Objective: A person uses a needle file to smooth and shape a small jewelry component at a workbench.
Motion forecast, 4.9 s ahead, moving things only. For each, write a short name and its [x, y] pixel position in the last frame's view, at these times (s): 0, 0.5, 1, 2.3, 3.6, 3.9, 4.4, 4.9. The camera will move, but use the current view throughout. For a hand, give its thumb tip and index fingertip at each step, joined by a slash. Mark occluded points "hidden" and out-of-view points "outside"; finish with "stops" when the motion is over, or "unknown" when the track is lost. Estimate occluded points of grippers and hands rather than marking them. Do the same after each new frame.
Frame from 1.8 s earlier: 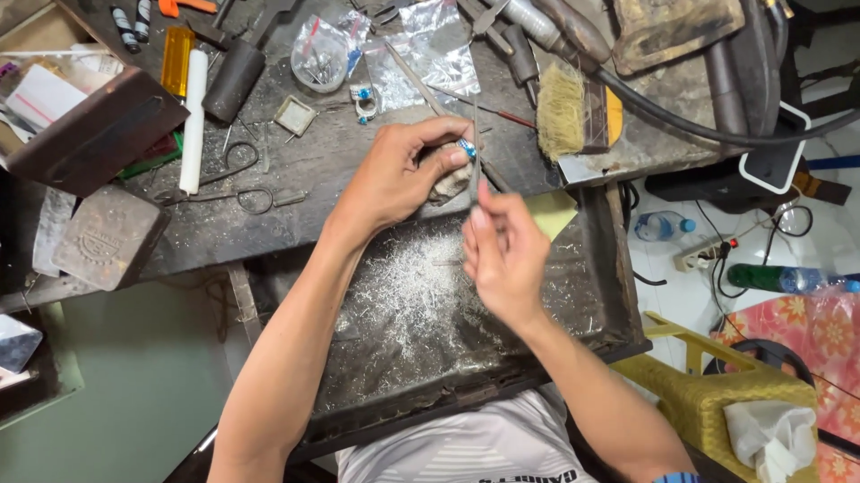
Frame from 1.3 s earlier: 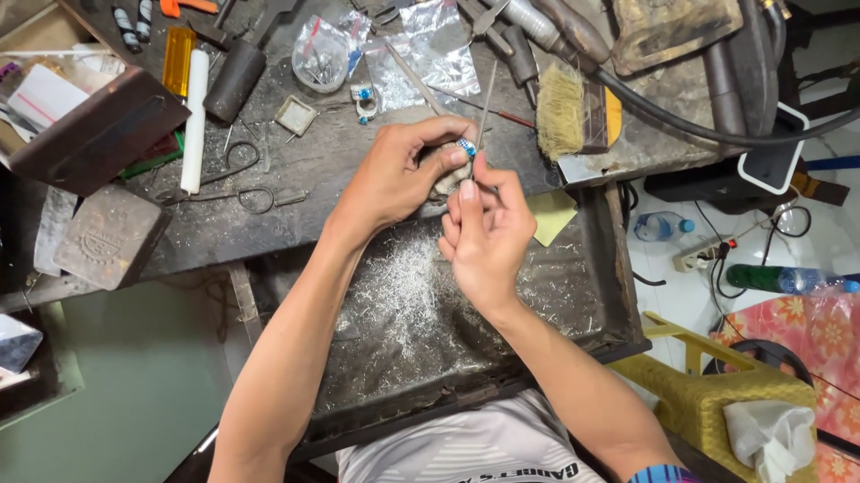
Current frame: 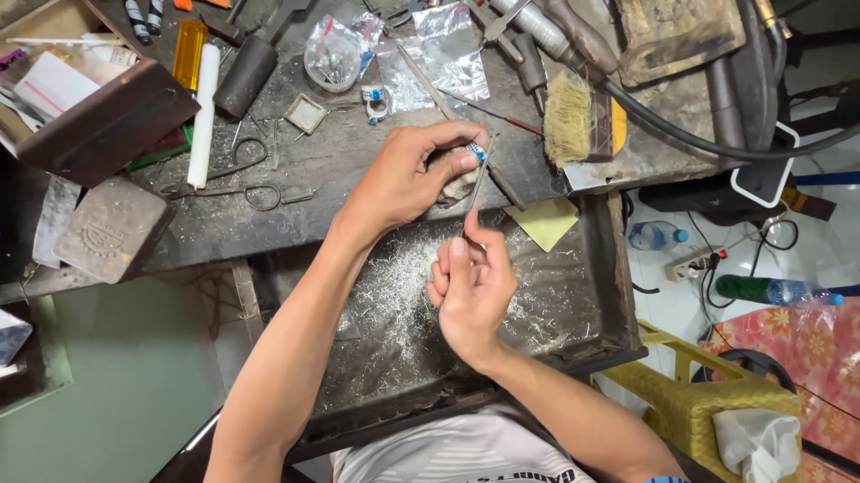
thin metal needle file: [477, 188] [488, 147] [486, 159] [487, 162] [484, 159] [488, 131] [481, 170] [495, 140]
right hand: [458, 242]/[449, 237] [486, 205]/[472, 203] [490, 202]/[477, 204] [513, 194]/[496, 192] [494, 220]/[478, 219] [488, 187]/[475, 187] [460, 221]/[456, 214] [469, 194]/[468, 182]

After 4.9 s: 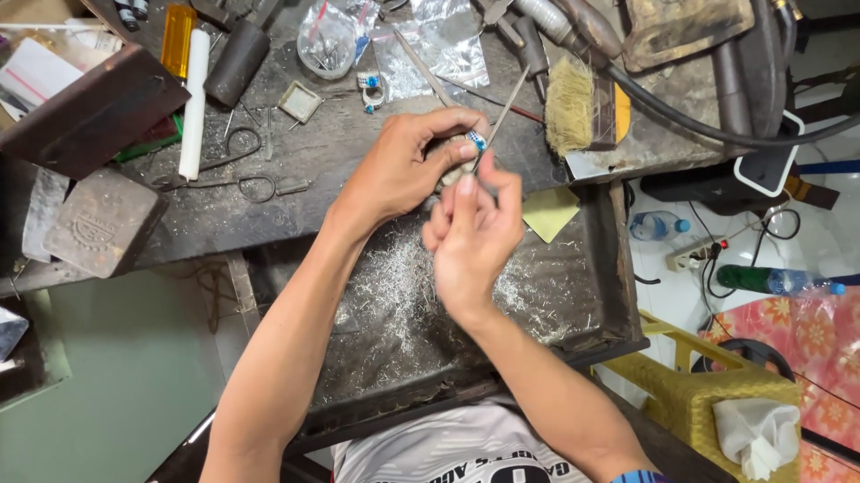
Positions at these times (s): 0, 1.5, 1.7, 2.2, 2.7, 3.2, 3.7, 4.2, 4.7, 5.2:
thin metal needle file: [494, 129] [481, 123] [490, 162] [509, 114] [504, 151] [502, 171] [497, 195] [489, 201] [492, 196] [507, 186]
silver ring with blue stones: [476, 141] [476, 140] [477, 141] [479, 142] [455, 123] [452, 164] [477, 186] [478, 177] [485, 173] [485, 173]
left hand: [476, 148]/[493, 130] [474, 142]/[492, 121] [469, 143]/[489, 122] [478, 146]/[495, 121] [446, 128]/[467, 99] [456, 172]/[466, 131] [482, 190]/[489, 169] [473, 181]/[468, 182] [487, 177]/[471, 176] [488, 177]/[467, 179]
right hand: [468, 185]/[467, 173] [491, 175]/[479, 176] [495, 210]/[482, 211] [527, 171]/[519, 134] [523, 207]/[517, 169] [518, 220]/[510, 180] [511, 247]/[501, 204] [497, 253]/[496, 214] [496, 251]/[495, 209] [499, 252]/[503, 214]

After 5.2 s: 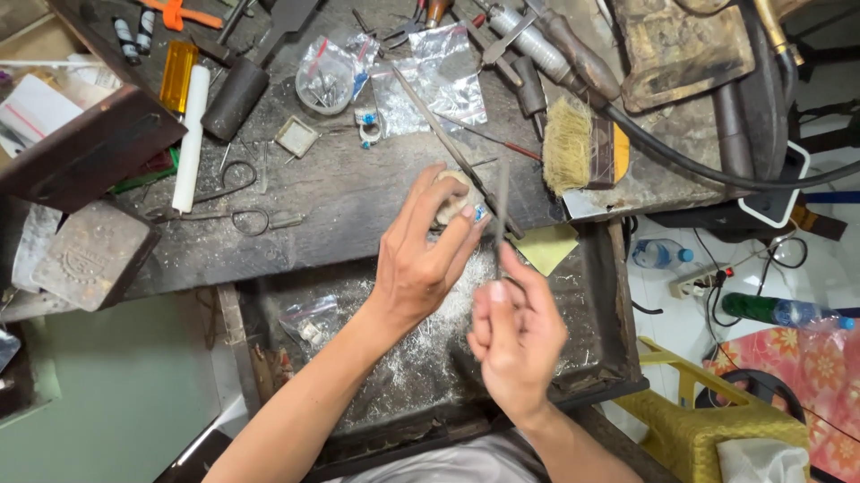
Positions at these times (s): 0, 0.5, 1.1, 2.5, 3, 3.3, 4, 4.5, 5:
thin metal needle file: [501, 225] [485, 215] [484, 246] [491, 232] [487, 200] [490, 233] [485, 239] [488, 203] [489, 229]
left hand: [481, 218]/[460, 219] [474, 214]/[465, 217] [480, 215]/[472, 222] [487, 215]/[472, 226] [489, 217]/[475, 225] [487, 212]/[470, 225] [488, 215]/[482, 217] stops
right hand: [492, 293]/[497, 253] [479, 274]/[469, 260] [487, 302]/[465, 298] [495, 288]/[484, 286] [486, 254]/[476, 247] [480, 285]/[475, 266] [477, 293]/[460, 285] [494, 259]/[474, 251] [497, 283]/[476, 279]

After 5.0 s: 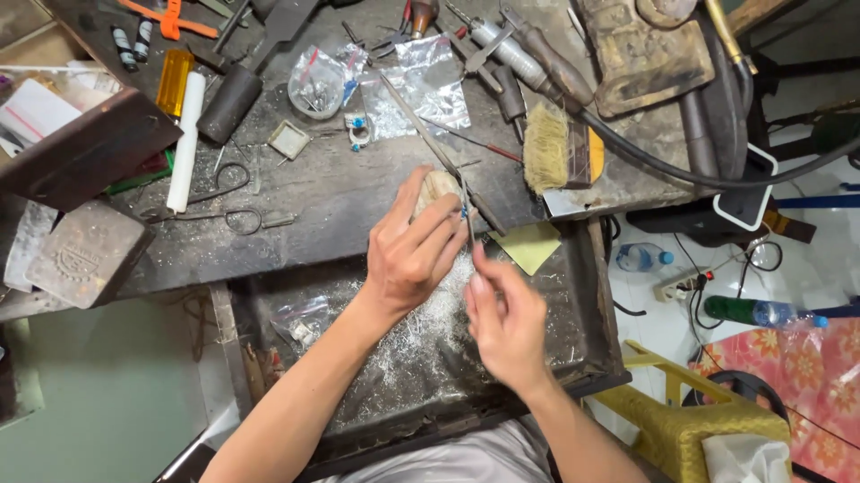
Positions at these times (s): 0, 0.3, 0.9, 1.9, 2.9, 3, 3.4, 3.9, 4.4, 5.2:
thin metal needle file: [470, 231] [464, 199] [475, 230] [472, 235] [467, 239] [466, 243] [470, 240] [467, 208] [463, 196] [480, 189]
right hand: [479, 282]/[459, 278] [481, 249]/[461, 244] [497, 271]/[477, 265] [475, 282]/[455, 278] [454, 291]/[447, 282] [453, 293]/[449, 284] [471, 288]/[452, 286] [479, 256]/[459, 253] [477, 242]/[460, 238] [494, 230]/[485, 195]

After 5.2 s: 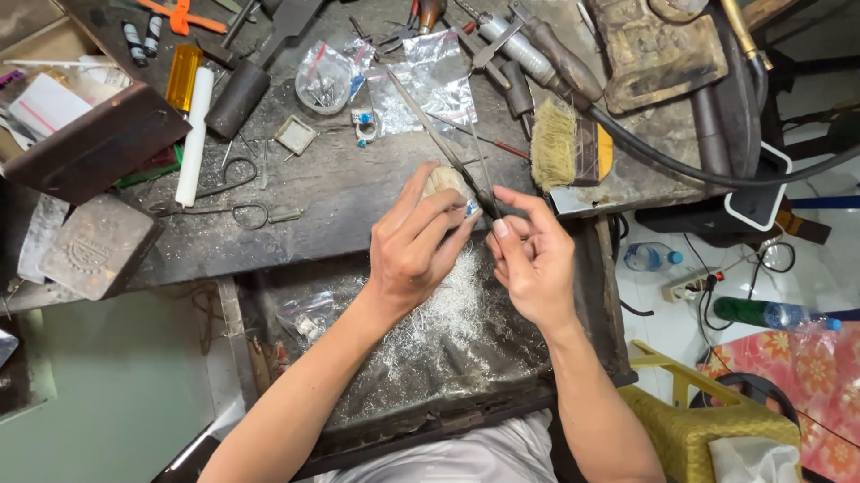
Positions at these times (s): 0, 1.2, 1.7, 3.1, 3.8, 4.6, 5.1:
thin metal needle file: [488, 184] [467, 199] [452, 203] [433, 203] [435, 189] [432, 194] [429, 203]
silver ring with blue stones: [470, 208] [447, 166] [436, 167] stops
left hand: [476, 211]/[464, 218] [450, 176]/[447, 168] [431, 170]/[440, 161] [435, 172]/[430, 184] stops
right hand: [502, 225]/[493, 190] [475, 250]/[477, 203] [450, 261]/[455, 219] [418, 267]/[437, 216] [419, 247]/[417, 210] [411, 245]/[412, 213] [408, 261]/[405, 231]

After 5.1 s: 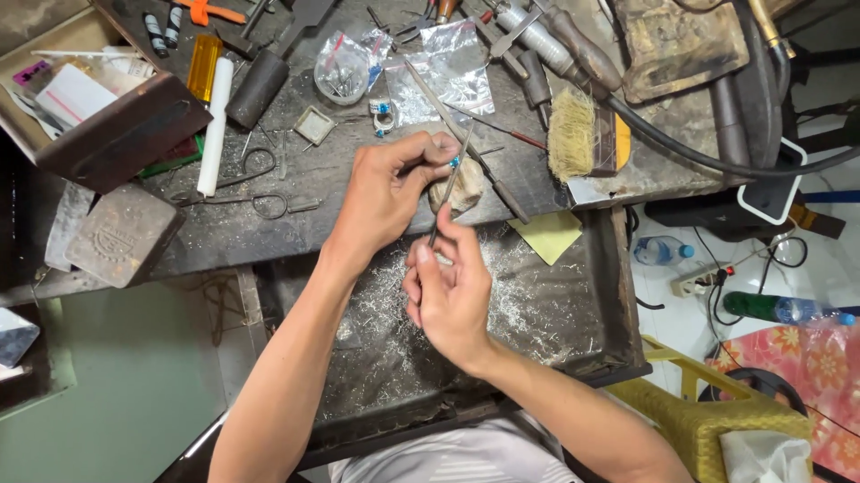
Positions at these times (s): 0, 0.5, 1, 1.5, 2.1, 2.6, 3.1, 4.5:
thin metal needle file: [446, 195] [451, 186] [454, 189] [457, 191] [462, 193] [484, 177] [481, 168] [487, 181]
left hand: [451, 167]/[448, 173] [450, 166]/[449, 170] [448, 165]/[449, 168] [444, 167]/[450, 167] [443, 168]/[449, 168] [447, 168]/[451, 163] [462, 173]/[461, 140] [473, 164]/[466, 149]
right hand: [426, 252]/[423, 223] [437, 245]/[428, 223] [446, 237]/[437, 215] [453, 246]/[441, 225] [463, 238]/[450, 217] [493, 218]/[488, 172] [494, 224]/[491, 182] [502, 233]/[494, 192]

